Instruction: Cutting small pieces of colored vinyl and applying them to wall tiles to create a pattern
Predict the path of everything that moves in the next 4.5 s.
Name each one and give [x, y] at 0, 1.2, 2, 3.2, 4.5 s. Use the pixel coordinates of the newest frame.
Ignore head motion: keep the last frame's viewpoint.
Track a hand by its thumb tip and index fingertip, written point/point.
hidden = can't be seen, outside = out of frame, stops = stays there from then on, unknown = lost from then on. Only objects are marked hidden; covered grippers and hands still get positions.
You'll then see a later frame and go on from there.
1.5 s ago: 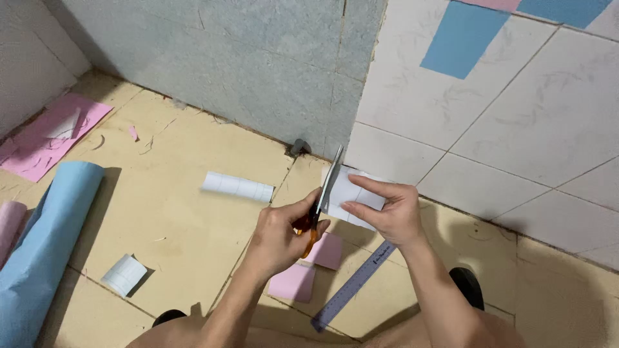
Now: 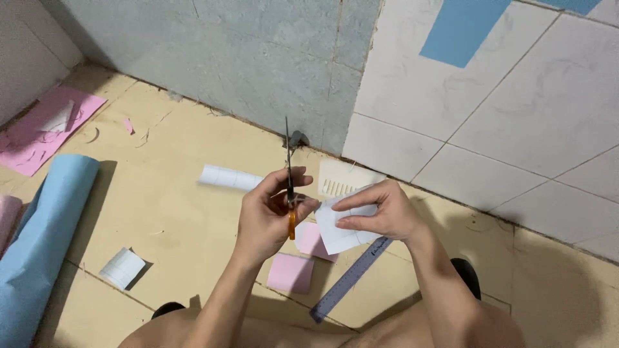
orange-handled scissors: [290, 191] [363, 258] [240, 230] [230, 262] [230, 262]
blue vinyl square with white backing: [346, 224] [344, 208] [399, 169] [301, 175] [332, 217]
left hand: [314, 207]/[300, 169] [355, 252]/[358, 245] [248, 252]/[230, 225] [297, 194]/[290, 174] [336, 230]/[333, 214]
right hand: [342, 226]/[339, 206] [348, 188]/[336, 154] [405, 156]/[409, 141] [322, 168]/[335, 153] [340, 206]/[333, 212]

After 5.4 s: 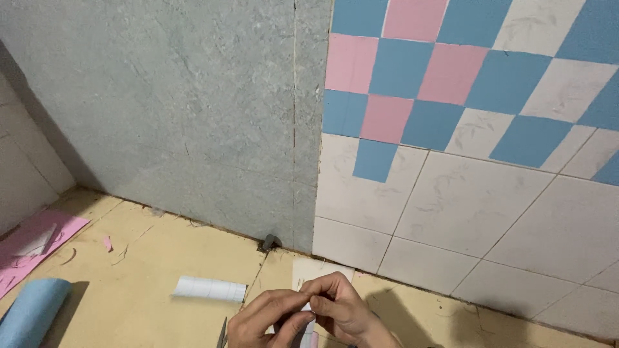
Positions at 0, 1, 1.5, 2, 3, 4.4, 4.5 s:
blue vinyl square with white backing: [307, 319] [313, 334] [317, 333] [316, 334] [316, 333] [324, 339] [324, 339]
left hand: [311, 318]/[309, 299] [314, 325]/[309, 318] [317, 324]/[310, 316] [310, 321]/[310, 318] [309, 319]/[309, 320] [321, 328]/[320, 327] [321, 328]/[319, 328]
right hand: [311, 302]/[303, 304] [312, 310]/[311, 308] [315, 307]/[314, 311] [318, 309]/[317, 311] [319, 312]/[317, 311] [332, 321]/[328, 318] [330, 321]/[328, 318]

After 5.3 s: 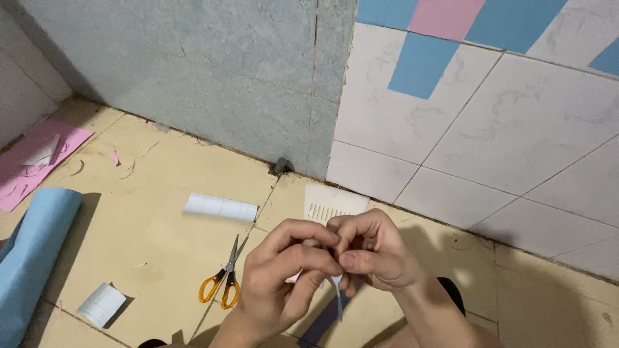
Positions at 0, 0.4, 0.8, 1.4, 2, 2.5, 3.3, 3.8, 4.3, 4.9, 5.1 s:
blue vinyl square with white backing: [337, 283] [319, 241] [326, 217] [351, 182] [321, 207] [319, 221] [341, 245] [341, 236] [346, 227] [349, 216] [356, 210]
left hand: [328, 265]/[335, 268] [317, 244]/[315, 248] [293, 230]/[298, 234] [276, 221]/[279, 221] [338, 237]/[315, 200] [310, 223]/[323, 225] [295, 220]/[301, 255] [314, 242]/[311, 231] [319, 259]/[321, 237] [318, 240]/[319, 225] [267, 235]/[266, 226]
right hand: [342, 258]/[343, 257] [332, 238]/[329, 240] [354, 197]/[339, 197] [397, 171]/[381, 175] [344, 203]/[333, 202] [342, 212]/[341, 165] [353, 223]/[357, 214] [348, 253]/[349, 206] [347, 238]/[347, 219] [349, 209]/[351, 200] [353, 199]/[361, 196]

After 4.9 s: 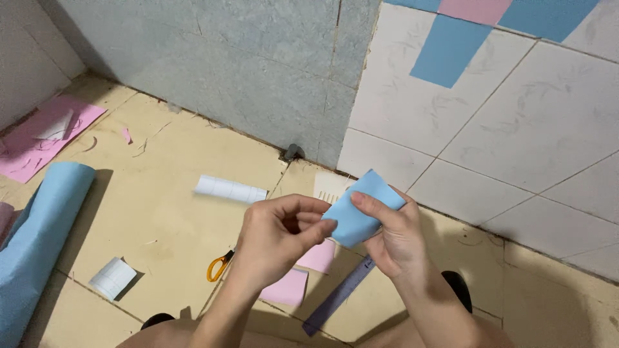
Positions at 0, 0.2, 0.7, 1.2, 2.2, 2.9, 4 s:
orange-handled scissors: [222, 261] [222, 261] [243, 250] [262, 235] hidden hidden hidden
blue vinyl square with white backing: [361, 209] [368, 203] [384, 189] [369, 196] [546, 82] [565, 76] [373, 169]
left hand: [329, 231]/[330, 216] [275, 224]/[273, 215] [246, 258]/[227, 254] [244, 246]/[245, 242] [524, 69]/[518, 66] [540, 69]/[548, 47] [338, 176]/[337, 171]
right hand: [361, 201]/[363, 193] [364, 192]/[373, 189] [390, 181]/[390, 171] [365, 194]/[367, 166] [565, 104]/[587, 104] [583, 79]/[618, 51] [394, 159]/[394, 116]

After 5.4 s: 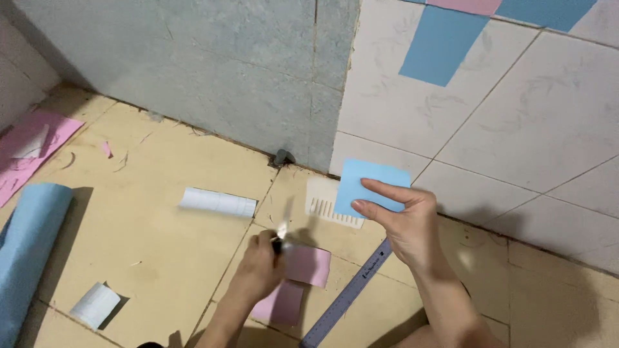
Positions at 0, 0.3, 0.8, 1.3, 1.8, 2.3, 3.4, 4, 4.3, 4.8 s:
orange-handled scissors: [280, 237] [310, 246] [318, 239] [316, 241] [316, 240] [317, 238] [315, 236] [314, 235] stops
blue vinyl square with white backing: [372, 189] [365, 182] [361, 183] [359, 185] [360, 184] [358, 185] [354, 193] [353, 196] [352, 198] [350, 201]
left hand: [280, 255]/[275, 238] [326, 261]/[320, 239] [323, 272]/[327, 234] [323, 269]/[323, 231] [321, 271]/[323, 233] [322, 265]/[321, 231] [322, 261]/[319, 227] [320, 261]/[317, 221] [320, 259]/[318, 221] [317, 256]/[314, 218]
right hand: [359, 209]/[364, 181] [354, 201]/[359, 173] [349, 206]/[352, 178] [348, 205]/[352, 179] [349, 206]/[353, 179] [347, 207]/[350, 182] [341, 215]/[344, 190] [339, 217]/[344, 194] [339, 219]/[342, 195] [336, 222]/[339, 198]

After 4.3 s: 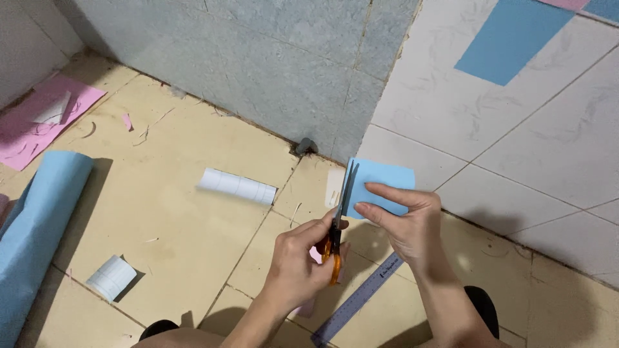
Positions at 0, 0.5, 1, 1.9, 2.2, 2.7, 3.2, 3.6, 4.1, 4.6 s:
orange-handled scissors: [337, 223] [334, 223] [333, 221] [332, 217] [307, 218] [283, 209] [295, 215] [292, 212] [333, 240] [343, 243]
blue vinyl square with white backing: [379, 190] [377, 194] [375, 195] [370, 199] [368, 198] [348, 220] [358, 205] [355, 218] [395, 198] [389, 203]
left hand: [342, 251]/[343, 212] [339, 248]/[338, 208] [338, 244]/[335, 204] [337, 241]/[335, 201] [327, 229]/[312, 187] [320, 221]/[296, 208] [335, 233]/[310, 217] [327, 226]/[303, 216] [334, 269]/[342, 241] [342, 259]/[337, 244]
right hand: [363, 211]/[369, 187] [360, 214]/[366, 189] [357, 216]/[363, 194] [353, 220]/[358, 196] [355, 220]/[359, 198] [342, 246]/[339, 202] [378, 211]/[391, 160] [364, 223]/[361, 193] [383, 206]/[390, 183] [371, 212]/[378, 188]

